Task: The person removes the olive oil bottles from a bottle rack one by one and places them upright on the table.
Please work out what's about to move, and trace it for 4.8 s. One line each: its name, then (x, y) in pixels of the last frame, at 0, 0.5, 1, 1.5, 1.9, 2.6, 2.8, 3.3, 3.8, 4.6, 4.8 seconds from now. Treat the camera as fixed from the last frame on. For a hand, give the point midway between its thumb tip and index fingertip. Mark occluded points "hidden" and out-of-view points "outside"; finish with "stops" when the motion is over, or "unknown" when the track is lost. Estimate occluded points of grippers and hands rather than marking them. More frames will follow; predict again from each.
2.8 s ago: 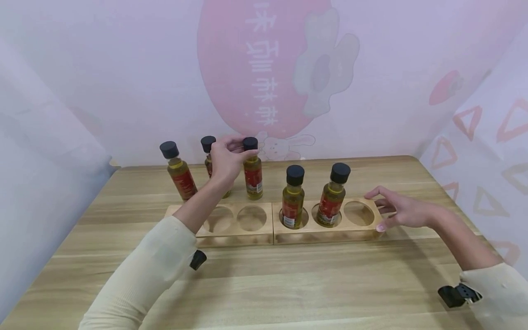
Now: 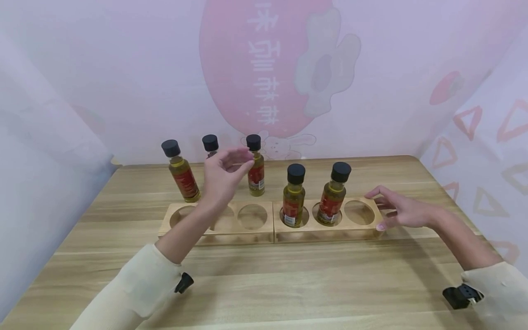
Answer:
olive oil bottle with black cap and red label: (294, 197) (294, 197) (294, 197) (294, 197) (294, 197) (294, 197) (294, 195) (294, 192) (294, 190) (295, 184) (295, 182)
left hand: (242, 157) (262, 165) (282, 173) (288, 172) (291, 174) (291, 174) (291, 171) (290, 167) (289, 163) (289, 154) (290, 152)

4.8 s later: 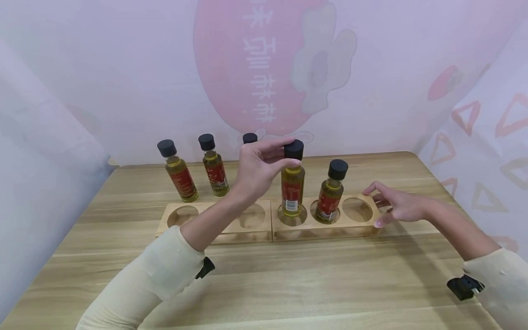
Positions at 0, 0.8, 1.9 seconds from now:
olive oil bottle with black cap and red label: (292, 181) (290, 166) hidden
left hand: (287, 150) (285, 136) unknown

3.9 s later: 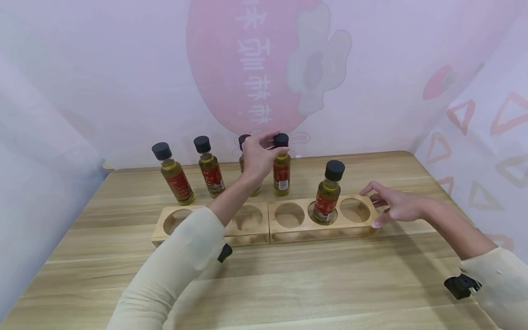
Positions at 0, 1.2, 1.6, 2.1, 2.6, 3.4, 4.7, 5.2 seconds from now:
left hand: (275, 139) (277, 140) (275, 139) (272, 146) (298, 167) (327, 174) stops

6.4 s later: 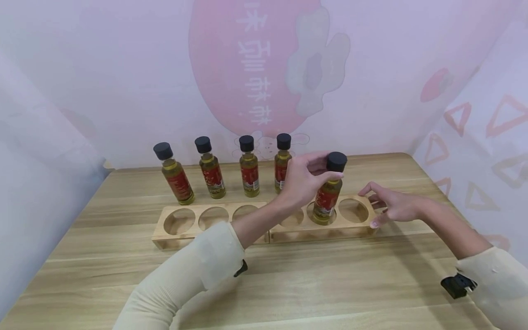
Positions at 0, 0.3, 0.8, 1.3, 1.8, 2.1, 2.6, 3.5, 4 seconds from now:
olive oil bottle with black cap and red label: (329, 188) (330, 185) (331, 174) (334, 167) (336, 162) (334, 159) (331, 160) (326, 164) (323, 164)
left hand: (330, 164) (331, 159) (331, 146) (338, 139) (336, 136) (334, 134) (331, 136) (325, 140) (320, 140)

